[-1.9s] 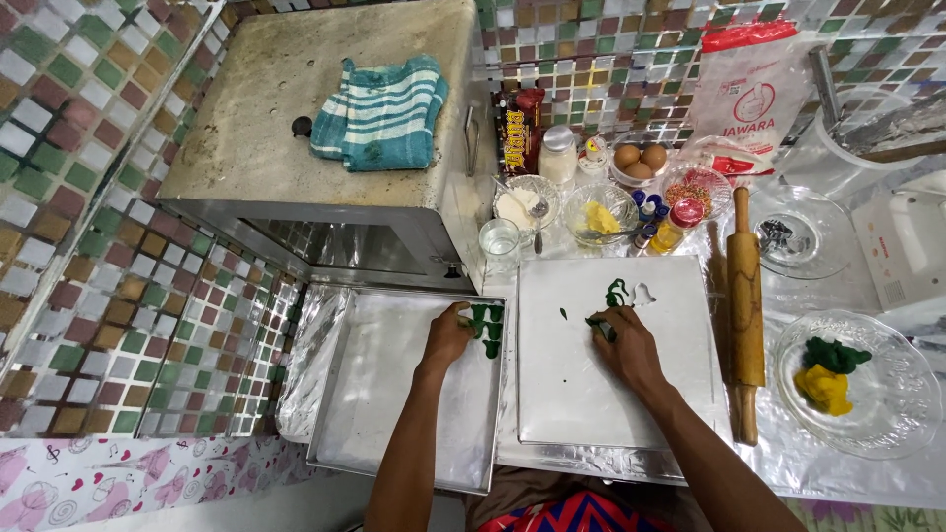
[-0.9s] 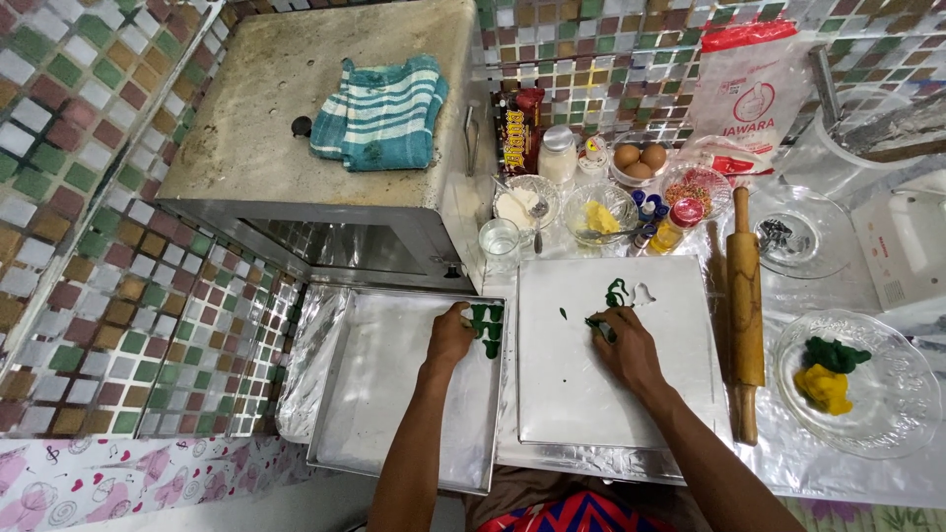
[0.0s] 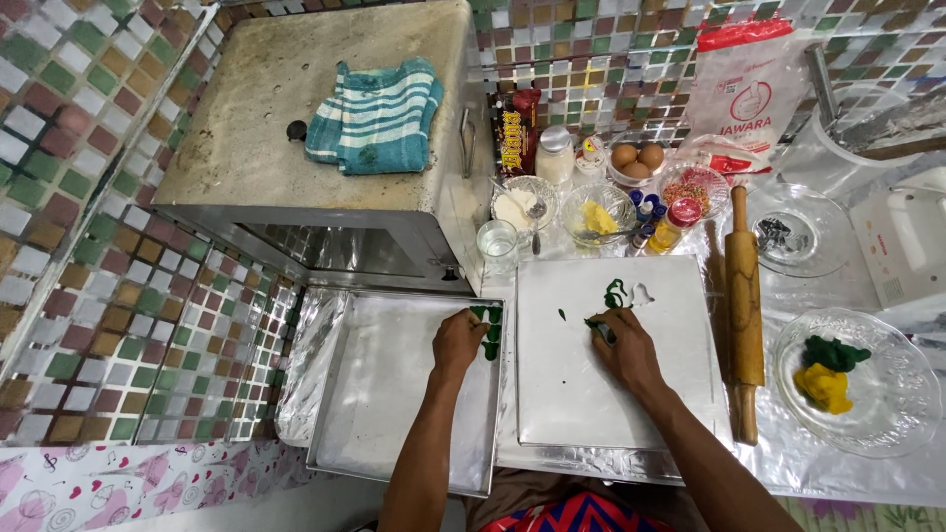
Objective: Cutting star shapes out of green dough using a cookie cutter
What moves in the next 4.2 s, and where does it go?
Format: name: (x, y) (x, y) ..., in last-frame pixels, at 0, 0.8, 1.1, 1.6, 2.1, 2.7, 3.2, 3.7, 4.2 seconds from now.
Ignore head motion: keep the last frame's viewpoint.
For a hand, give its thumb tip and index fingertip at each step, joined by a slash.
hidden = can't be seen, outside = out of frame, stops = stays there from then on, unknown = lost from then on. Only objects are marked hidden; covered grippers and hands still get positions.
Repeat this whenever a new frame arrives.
small green dough piece: (600, 327) (602, 316) (603, 312) (606, 309) (579, 319) (607, 312) (618, 313) (614, 314) (582, 323)
left hand: (486, 326)/(479, 327) (575, 330)/(558, 304) (566, 315)/(569, 310) (559, 312)/(564, 301) (560, 313)/(567, 302) (559, 314)/(566, 304) (560, 316)/(567, 306) (561, 315)/(568, 305) (570, 321)/(577, 303)
right hand: (599, 333)/(592, 321) (586, 318)/(611, 275) (594, 323)/(596, 305) (605, 308)/(600, 295) (585, 327)/(578, 313) (607, 312)/(601, 306) (623, 324)/(621, 305) (618, 319)/(609, 309) (581, 317)/(578, 307)

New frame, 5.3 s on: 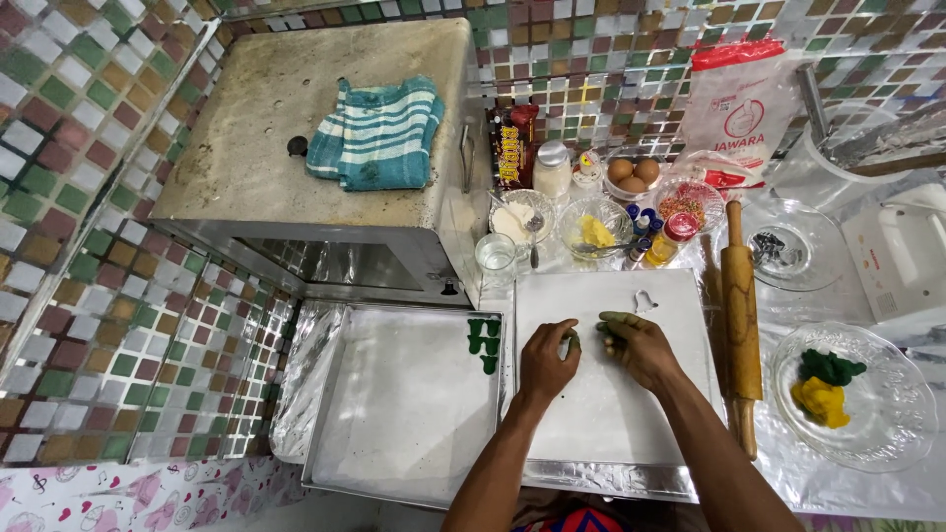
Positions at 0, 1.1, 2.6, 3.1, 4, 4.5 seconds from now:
small green dough piece: (608, 332) (604, 328) (577, 337) (593, 330) (584, 329) (584, 329)
right hand: (607, 321)/(602, 320) (603, 338)/(595, 318) (574, 357)/(577, 324) (591, 334)/(590, 322) (645, 312)/(650, 292) (793, 340)/(815, 336)

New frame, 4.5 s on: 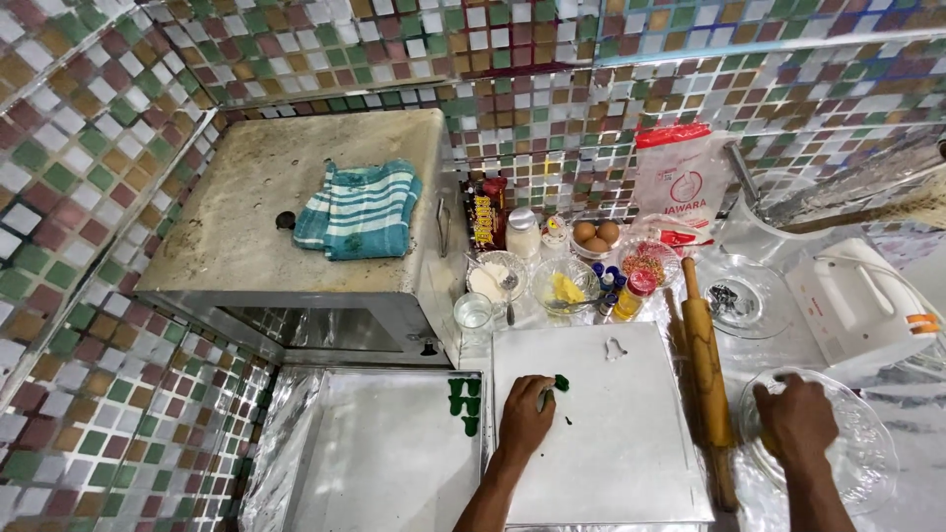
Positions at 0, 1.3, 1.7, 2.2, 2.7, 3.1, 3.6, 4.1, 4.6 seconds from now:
large green dough lump: hidden (794, 384) (709, 356) (599, 371) (574, 392) (577, 393) (576, 377) (575, 375) (576, 386)
left hand: (547, 396)/(553, 378) (549, 396)/(555, 380) (548, 395)/(555, 381) (572, 403)/(552, 367) (572, 410)/(559, 370) (571, 410)/(568, 378) (565, 370)/(563, 357) (564, 357)/(558, 348) (566, 359)/(562, 389)
right hand: (756, 385)/(775, 380) (791, 390)/(791, 381) (712, 351)/(709, 340) (607, 350)/(598, 353) (562, 395)/(556, 376) (572, 389)/(567, 385) (582, 366)/(577, 357) (583, 367)/(581, 354) (575, 372)/(571, 385)

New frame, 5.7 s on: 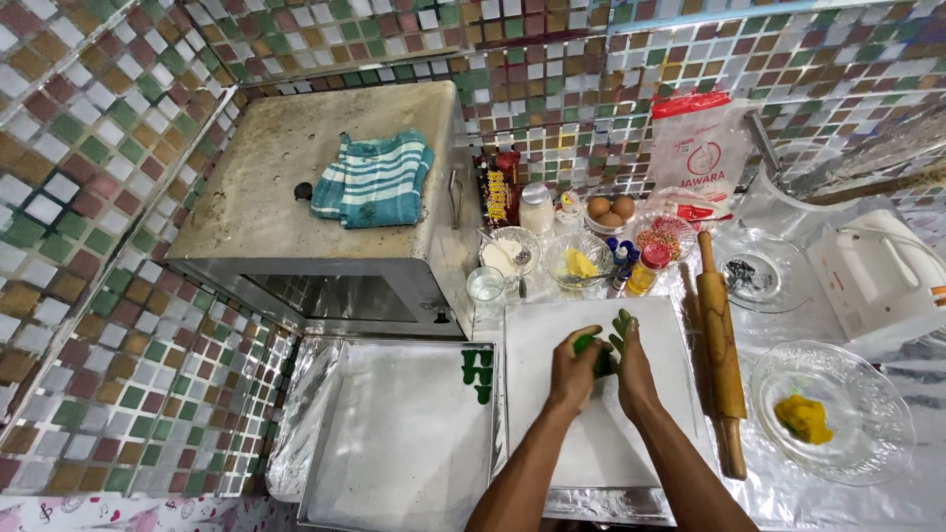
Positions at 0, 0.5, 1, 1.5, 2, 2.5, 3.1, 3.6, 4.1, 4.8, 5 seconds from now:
large green dough lump: (596, 353) (572, 359) (601, 346) (595, 362) (587, 365) (597, 351) (662, 344) (762, 356) (781, 370) (774, 379) (777, 379)
left hand: (601, 338)/(601, 326) (548, 325)/(568, 346) (578, 326)/(585, 309) (575, 330)/(574, 360) (563, 325)/(561, 347) (563, 309)/(574, 330) (508, 300)/(534, 319) (562, 333)/(567, 320) (544, 315)/(541, 346) (586, 362)/(579, 334) (581, 363)/(580, 342)
right hand: (635, 317)/(623, 311) (580, 344)/(581, 329) (588, 347)/(591, 336) (588, 376)/(585, 350) (581, 374)/(579, 351) (601, 358)/(604, 344) (666, 341)/(669, 329) (739, 352)/(755, 333) (784, 338)/(764, 374) (784, 375)/(779, 364) (785, 394)/(810, 375)

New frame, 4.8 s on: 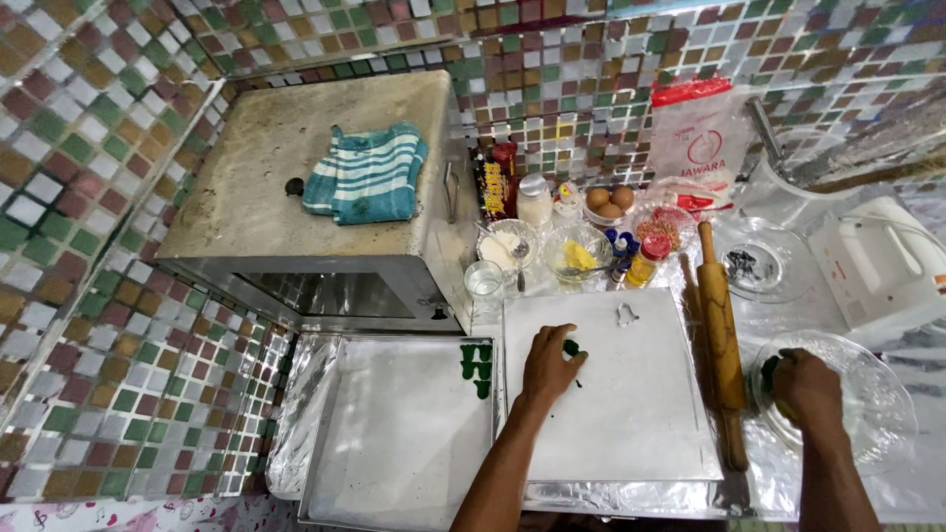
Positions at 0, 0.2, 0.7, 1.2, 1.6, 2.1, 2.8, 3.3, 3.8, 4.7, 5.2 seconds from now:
small green dough piece: (571, 347) (571, 349) (570, 346) (568, 345) (568, 344) (566, 344) (561, 343) (571, 340) (582, 337) (590, 373) hidden
left hand: (583, 355)/(576, 327) (578, 357)/(577, 336) (576, 352)/(575, 336) (575, 350)/(573, 335) (574, 349)/(572, 334) (575, 349)/(572, 332) (569, 344)/(569, 338) (594, 335)/(600, 334) (560, 307)/(553, 290) (552, 288)/(554, 283) (549, 303)/(554, 298)
right hand: (782, 365)/(778, 354) (783, 385)/(808, 365) (776, 404)/(812, 406) (769, 401)/(794, 406) (768, 395)/(792, 404) (763, 384)/(793, 394) (649, 355)/(646, 348) (599, 326)/(585, 323) (611, 338)/(595, 331) (585, 370)/(595, 386) (588, 391)/(571, 369)

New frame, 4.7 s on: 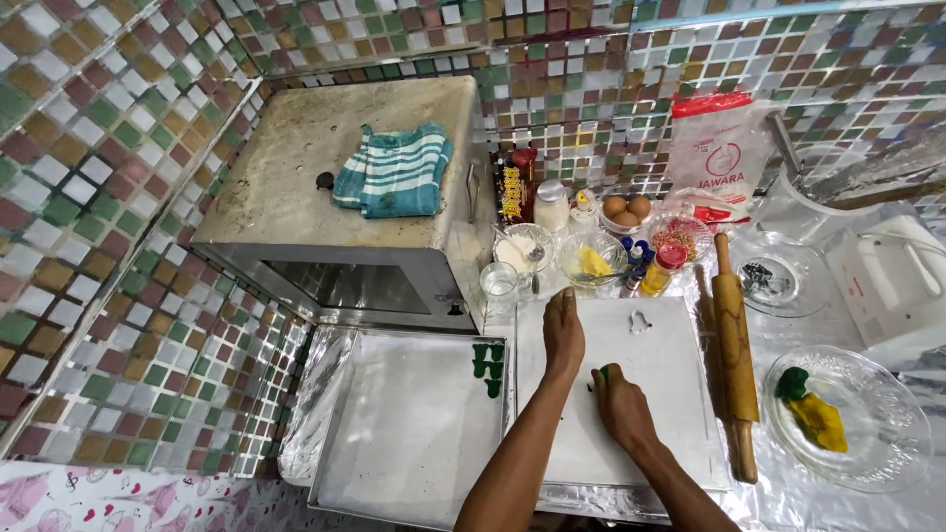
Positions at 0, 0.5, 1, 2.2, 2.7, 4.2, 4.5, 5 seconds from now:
small green dough piece: (602, 377) hidden hidden (587, 381) (613, 362) (591, 360) stops
left hand: (567, 291)/(569, 287) (564, 306)/(568, 302) (571, 325)/(575, 319) (576, 331)/(582, 326) (616, 340)/(628, 330) (602, 369)/(573, 322) (590, 365)/(584, 332) (592, 365)/(596, 344)
right hand: (597, 375)/(606, 391) (599, 396)/(583, 373) (565, 419)/(556, 418) (591, 384)/(586, 368) (622, 359)/(609, 353) (626, 337)/(624, 324) (609, 365)/(602, 340) (600, 364)/(602, 363)

